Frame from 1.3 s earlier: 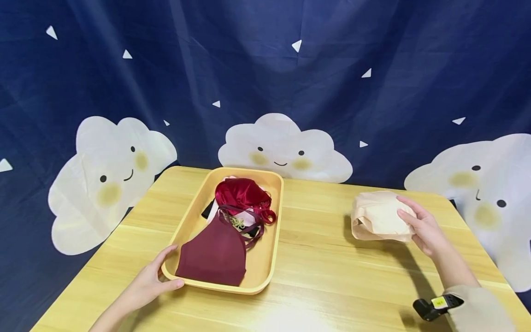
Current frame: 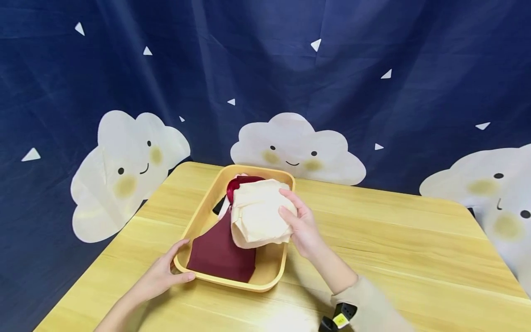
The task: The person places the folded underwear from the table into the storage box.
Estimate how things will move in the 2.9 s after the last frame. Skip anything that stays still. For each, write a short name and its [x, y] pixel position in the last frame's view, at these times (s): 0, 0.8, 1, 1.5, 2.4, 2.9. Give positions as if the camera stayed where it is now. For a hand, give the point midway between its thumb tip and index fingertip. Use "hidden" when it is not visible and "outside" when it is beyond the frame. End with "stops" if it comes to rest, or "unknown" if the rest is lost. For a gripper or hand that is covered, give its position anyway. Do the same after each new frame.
folded cream underwear: [261, 214] [230, 235] [230, 237] [227, 242] [227, 247] [225, 249]
right hand: [278, 200] [235, 227] [235, 228] [231, 241] [230, 251] [234, 255]

